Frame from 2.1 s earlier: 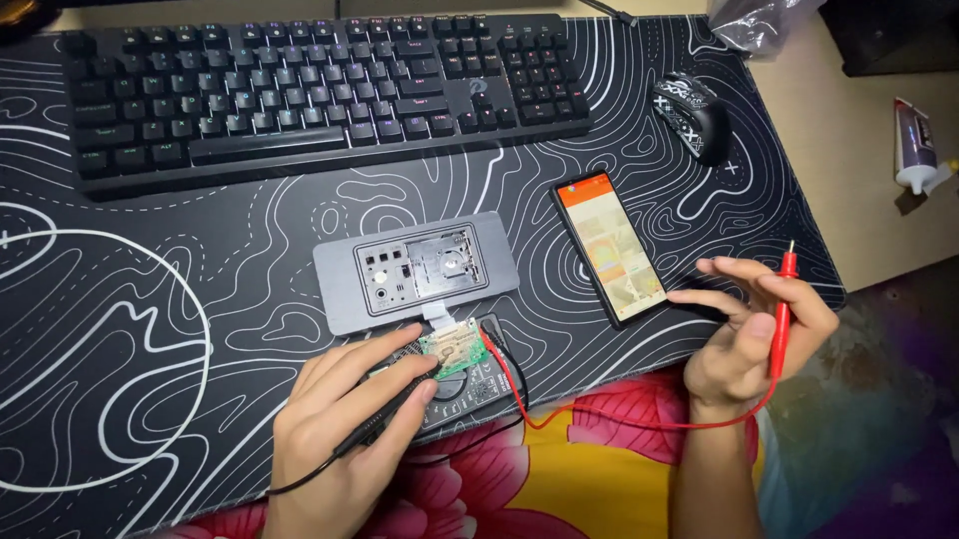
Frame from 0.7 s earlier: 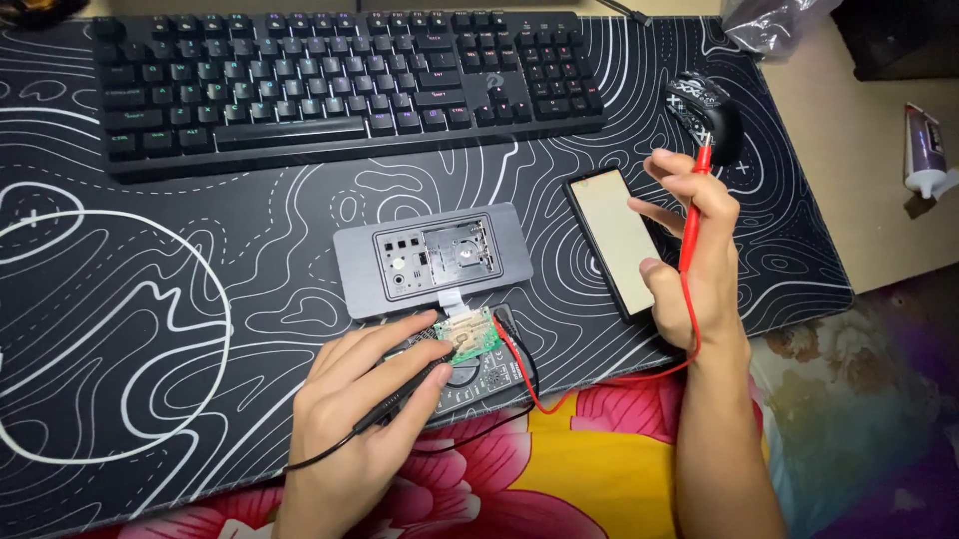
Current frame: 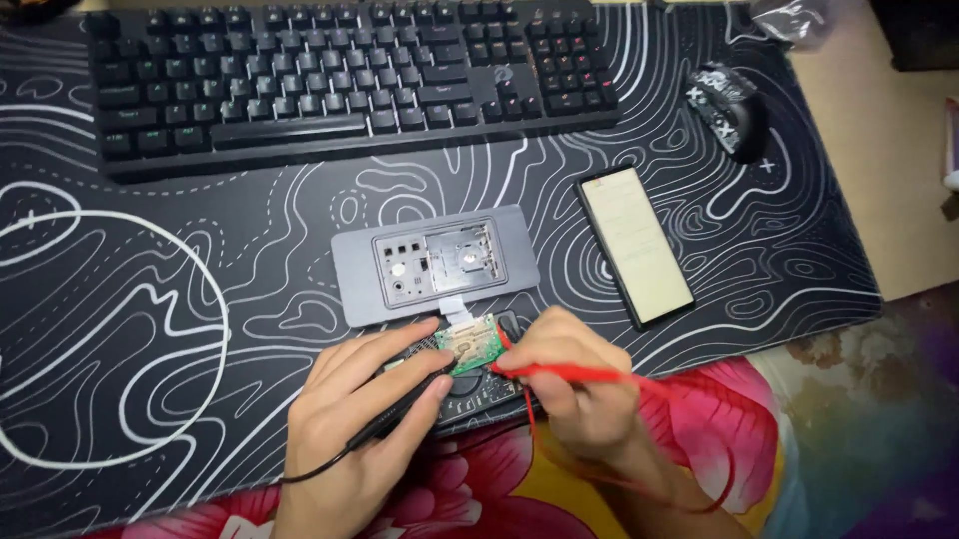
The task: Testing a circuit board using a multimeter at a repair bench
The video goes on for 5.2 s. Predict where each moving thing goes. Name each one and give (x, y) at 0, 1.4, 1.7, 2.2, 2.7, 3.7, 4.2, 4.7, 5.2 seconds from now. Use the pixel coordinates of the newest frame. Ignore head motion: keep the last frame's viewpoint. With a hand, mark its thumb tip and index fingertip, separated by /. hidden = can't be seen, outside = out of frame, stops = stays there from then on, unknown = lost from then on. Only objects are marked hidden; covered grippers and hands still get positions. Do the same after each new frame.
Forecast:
red multimeter probe: (566, 373) (527, 357) (528, 358) (521, 361) (520, 370) (705, 326) (685, 250) (798, 230) (573, 306)
black smartphone: (635, 246) (635, 246) (635, 246) (635, 246) (635, 246) (635, 246) (630, 231) (724, 221) (737, 235)
right hand: (533, 361)/(504, 362) (500, 355)/(487, 346) (502, 356)/(489, 347) (496, 362)/(481, 351) (496, 371)/(478, 359) (690, 330)/(672, 305) (608, 273)/(672, 222) (725, 240)/(798, 192) (555, 298)/(528, 309)

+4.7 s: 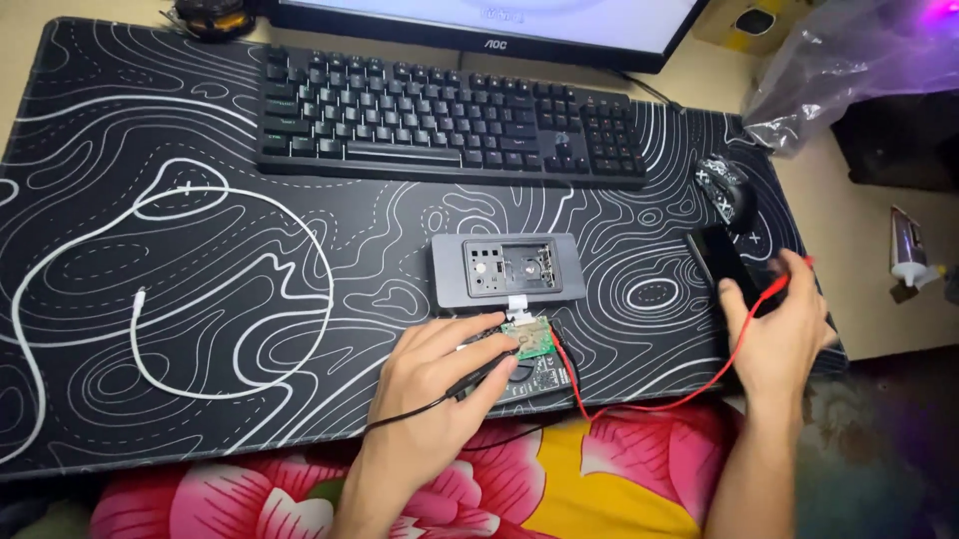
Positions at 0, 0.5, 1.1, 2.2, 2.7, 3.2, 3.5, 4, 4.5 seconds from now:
red multimeter probe: (782, 281) (621, 307) (592, 326) (596, 329) (593, 331) (595, 328) (596, 328) (595, 328) (570, 340)
right hand: (725, 285)/(782, 254) (609, 297)/(582, 307) (576, 317)/(565, 322) (569, 327)/(569, 328) (567, 329)/(563, 328) (570, 325)/(564, 329) (568, 327)/(564, 330) (565, 333)/(557, 329) (566, 333)/(556, 318)

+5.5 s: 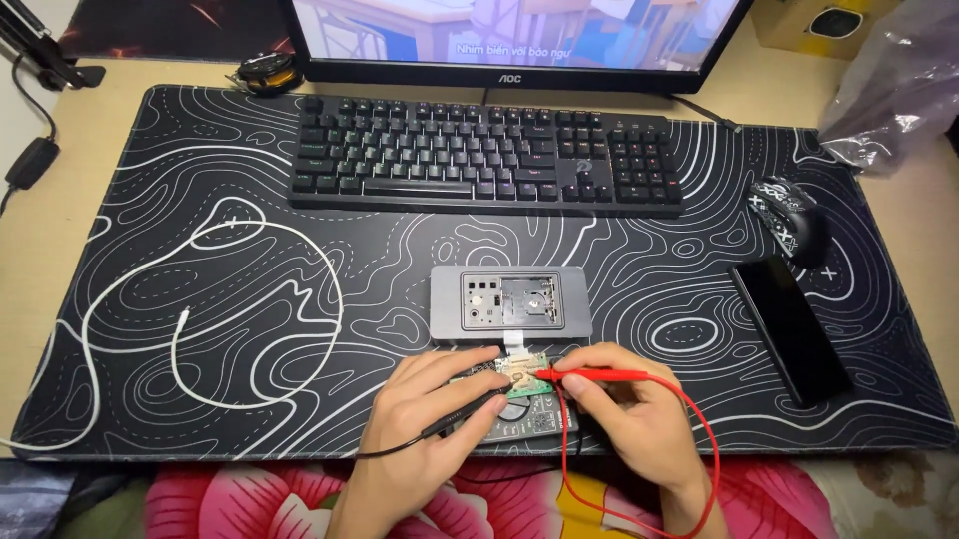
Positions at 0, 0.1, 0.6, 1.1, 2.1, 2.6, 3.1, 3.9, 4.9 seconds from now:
red multimeter probe: (592, 376) (593, 376) (597, 373) (594, 368) (602, 365) (602, 359) (597, 359) (594, 362) (601, 375)
right hand: (570, 376)/(557, 373) (572, 376)/(559, 373) (575, 376)/(563, 372) (572, 371)/(560, 370) (580, 365)/(569, 365) (579, 358)/(568, 362) (575, 357)/(562, 362) (572, 361)/(565, 361) (579, 373)/(570, 366)

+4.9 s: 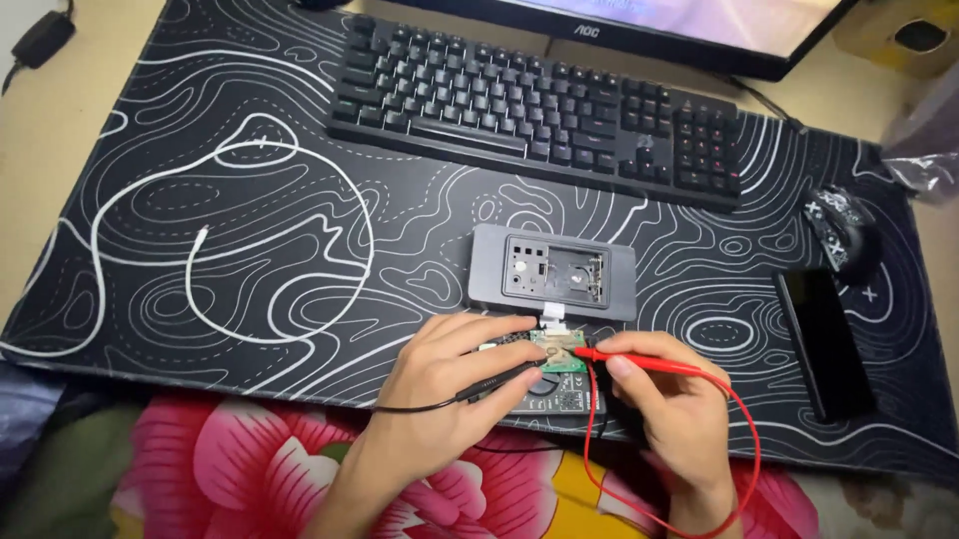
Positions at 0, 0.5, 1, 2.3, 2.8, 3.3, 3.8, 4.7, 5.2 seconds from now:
red multimeter probe: (635, 362) (615, 361) (613, 361) (632, 355) (620, 357) (615, 358) (624, 357) (619, 359) (631, 356)
right hand: (613, 357)/(604, 349) (595, 361)/(592, 346) (591, 361)/(586, 346) (613, 349)/(607, 342) (599, 356)/(592, 342) (596, 355)/(585, 343) (600, 352)/(591, 342) (599, 356)/(585, 342) (609, 350)/(599, 345)

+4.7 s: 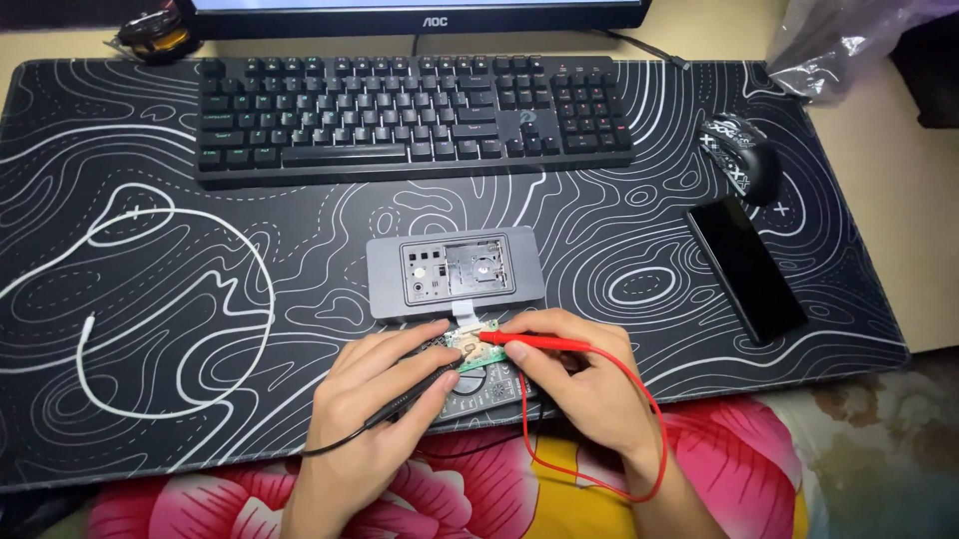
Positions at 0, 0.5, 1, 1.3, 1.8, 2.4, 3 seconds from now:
red multimeter probe: (533, 341) (550, 335) (567, 333) (562, 332) (560, 335) (555, 335) (549, 334)
right hand: (513, 344)/(500, 333) (528, 334)/(518, 331) (544, 331)/(537, 332) (541, 331)/(533, 332) (535, 334)/(531, 334) (531, 334)/(524, 335) (523, 336)/(515, 332)

